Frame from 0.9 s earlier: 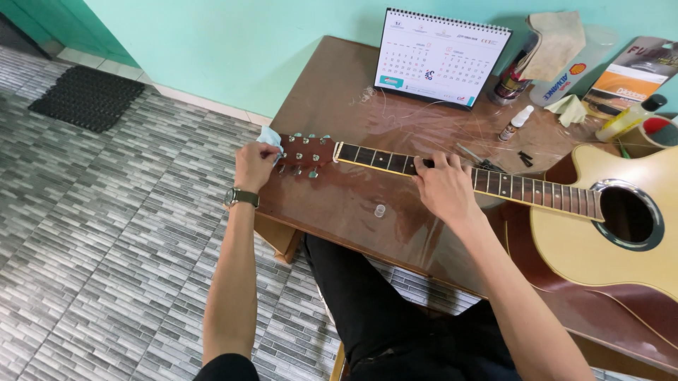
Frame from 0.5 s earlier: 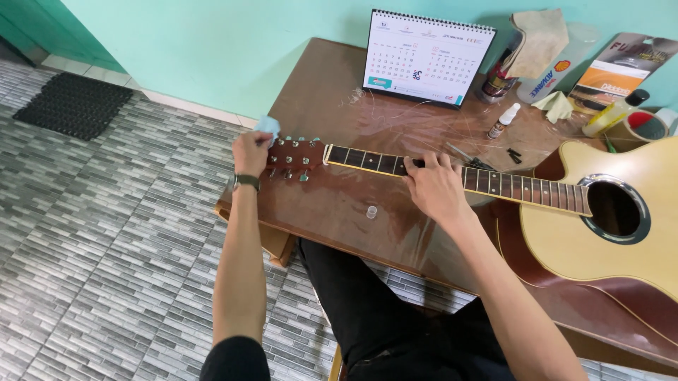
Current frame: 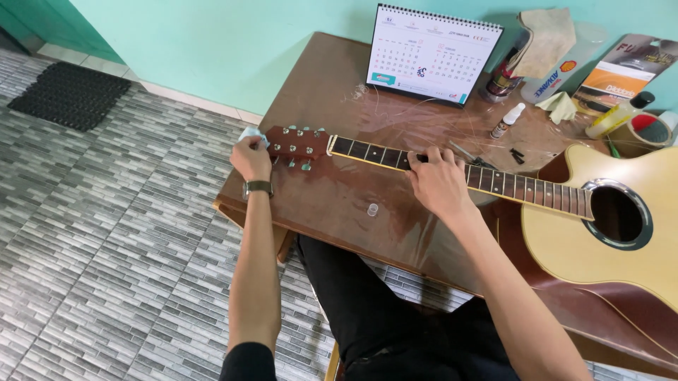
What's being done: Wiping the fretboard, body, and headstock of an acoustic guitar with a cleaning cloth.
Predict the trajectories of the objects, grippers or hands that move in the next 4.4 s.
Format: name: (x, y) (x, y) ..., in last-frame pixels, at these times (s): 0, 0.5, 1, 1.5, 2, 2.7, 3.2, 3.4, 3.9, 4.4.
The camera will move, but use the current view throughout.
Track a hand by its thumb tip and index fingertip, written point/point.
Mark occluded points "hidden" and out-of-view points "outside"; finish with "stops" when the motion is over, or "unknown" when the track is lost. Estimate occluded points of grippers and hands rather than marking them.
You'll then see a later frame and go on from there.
light blue cleaning cloth: (252, 135) (315, 136) (326, 121) (324, 144) (333, 135) (314, 142) (326, 146) (317, 142) (326, 149) (329, 136)
left hand: (263, 143)/(262, 139) (313, 145)/(317, 140) (329, 135)/(334, 133) (322, 146)/(325, 141) (329, 133)/(330, 135) (336, 140)/(339, 141) (333, 151)/(331, 149) (338, 138)/(336, 136) (330, 154)/(328, 149) (340, 135)/(336, 137)

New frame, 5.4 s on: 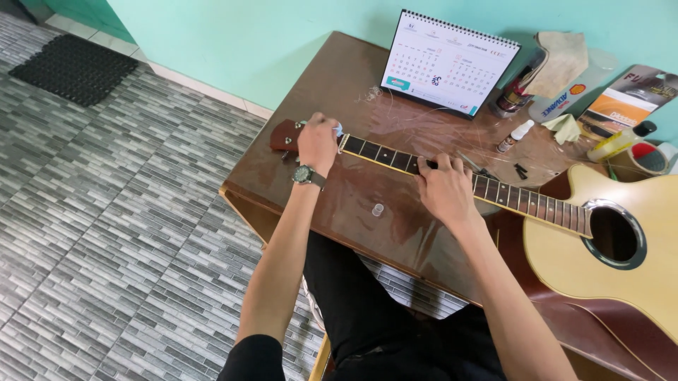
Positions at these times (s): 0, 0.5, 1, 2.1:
light blue cleaning cloth: (336, 130) (338, 134) (335, 137) (288, 145)
left hand: (333, 130)/(337, 128) (331, 148)/(336, 146) (329, 158)/(331, 152) (278, 138)/(283, 137)

